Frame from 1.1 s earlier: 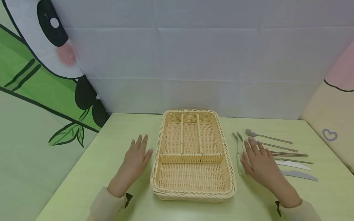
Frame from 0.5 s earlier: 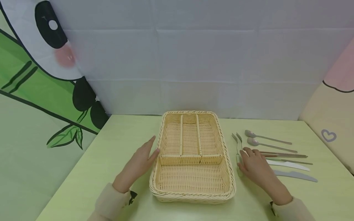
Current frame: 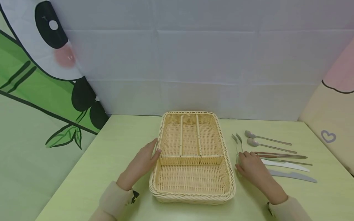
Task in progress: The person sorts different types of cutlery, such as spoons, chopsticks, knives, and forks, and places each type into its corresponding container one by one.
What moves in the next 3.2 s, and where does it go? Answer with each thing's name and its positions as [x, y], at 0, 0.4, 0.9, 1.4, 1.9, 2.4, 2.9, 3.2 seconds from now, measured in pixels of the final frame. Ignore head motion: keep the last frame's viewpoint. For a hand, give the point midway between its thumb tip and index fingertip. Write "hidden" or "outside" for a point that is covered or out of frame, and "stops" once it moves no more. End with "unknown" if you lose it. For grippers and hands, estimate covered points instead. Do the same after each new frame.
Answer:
green-handled fork: [237, 155] [237, 155] [237, 155] [237, 155] [239, 153] [240, 147] [238, 139] [233, 136]
left hand: [154, 143] [154, 144] [155, 144] [154, 144] [155, 144] [155, 143] [159, 137] [164, 134]
right hand: [233, 161] [233, 167] [232, 167] [233, 168] [235, 166] [235, 160] [232, 155] [228, 149]

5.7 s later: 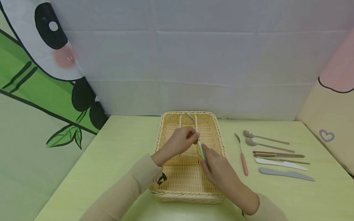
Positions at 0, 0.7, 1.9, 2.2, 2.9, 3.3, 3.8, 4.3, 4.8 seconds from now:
green-handled fork: [198, 139] [196, 137] [170, 127] [170, 129] [171, 134] [171, 135] stops
left hand: [194, 137] [191, 134] [165, 124] [166, 127] [165, 134] [166, 136] [166, 138] stops
right hand: [197, 152] [195, 151] [226, 148] [232, 149] [237, 152] [237, 157] [239, 164] [239, 166] [238, 167]

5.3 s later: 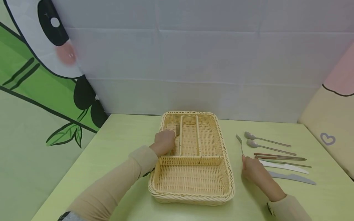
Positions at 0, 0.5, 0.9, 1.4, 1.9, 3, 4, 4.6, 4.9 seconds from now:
pink-handled fork: [243, 155] [245, 156] [246, 156] [246, 153] [243, 149] [223, 151] [212, 153] [209, 151] [206, 150]
left hand: [167, 141] [169, 141] [171, 139] [172, 134] [178, 133] [199, 139] [204, 142] [202, 141] [200, 139]
right hand: [240, 169] [240, 166] [240, 163] [240, 163] [236, 160] [218, 157] [209, 160] stops

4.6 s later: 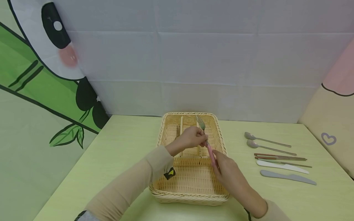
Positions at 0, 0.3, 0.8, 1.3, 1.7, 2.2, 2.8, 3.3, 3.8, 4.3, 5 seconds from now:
pink-handled fork: [207, 143] [205, 143] [193, 136] [179, 130] [172, 128] [171, 133] [173, 135] [176, 136] [176, 137] [176, 140] [176, 142]
left hand: [202, 139] [200, 137] [187, 129] [174, 124] [168, 123] [166, 130] [167, 135] [170, 140] [170, 142] [169, 141] [171, 139]
right hand: [206, 157] [208, 157] [218, 156] [235, 155] [249, 160] [260, 166] [263, 171] [262, 172] [260, 175] stops

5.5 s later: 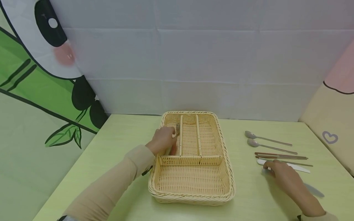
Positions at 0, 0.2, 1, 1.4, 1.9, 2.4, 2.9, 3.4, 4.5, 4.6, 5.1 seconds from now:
gray-blue plastic knife: [293, 182] [292, 180] [283, 172] [276, 165] [263, 157] [253, 151] [242, 149] [231, 151] [220, 150] [218, 148] [201, 133]
left hand: [171, 136] [170, 135] [172, 134] [176, 133] [183, 134] [195, 138] [209, 147] [222, 150] [215, 149] [213, 146] [196, 132]
right hand: [260, 171] [260, 167] [259, 150] [260, 142] [254, 132] [249, 126] [241, 125] [232, 128] [228, 132] [229, 132] [241, 138]

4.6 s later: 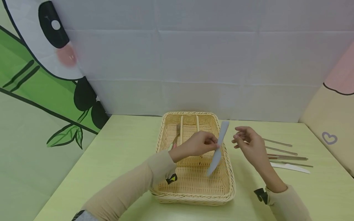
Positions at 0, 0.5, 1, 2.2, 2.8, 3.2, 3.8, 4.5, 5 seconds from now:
gray-blue plastic knife: [218, 148] [201, 134] [191, 133] [190, 137] [190, 140] [191, 142] stops
white plastic knife: [284, 166] [284, 166] [284, 166] [284, 166] [284, 166] [282, 166] [283, 170] [287, 173] [284, 170]
left hand: [213, 147] [196, 132] [186, 131] [183, 139] [184, 141] [185, 142] [185, 141] stops
right hand: [229, 133] [241, 138] [250, 144] [255, 161] [254, 164] [253, 164] [253, 164] [258, 159] [256, 152]

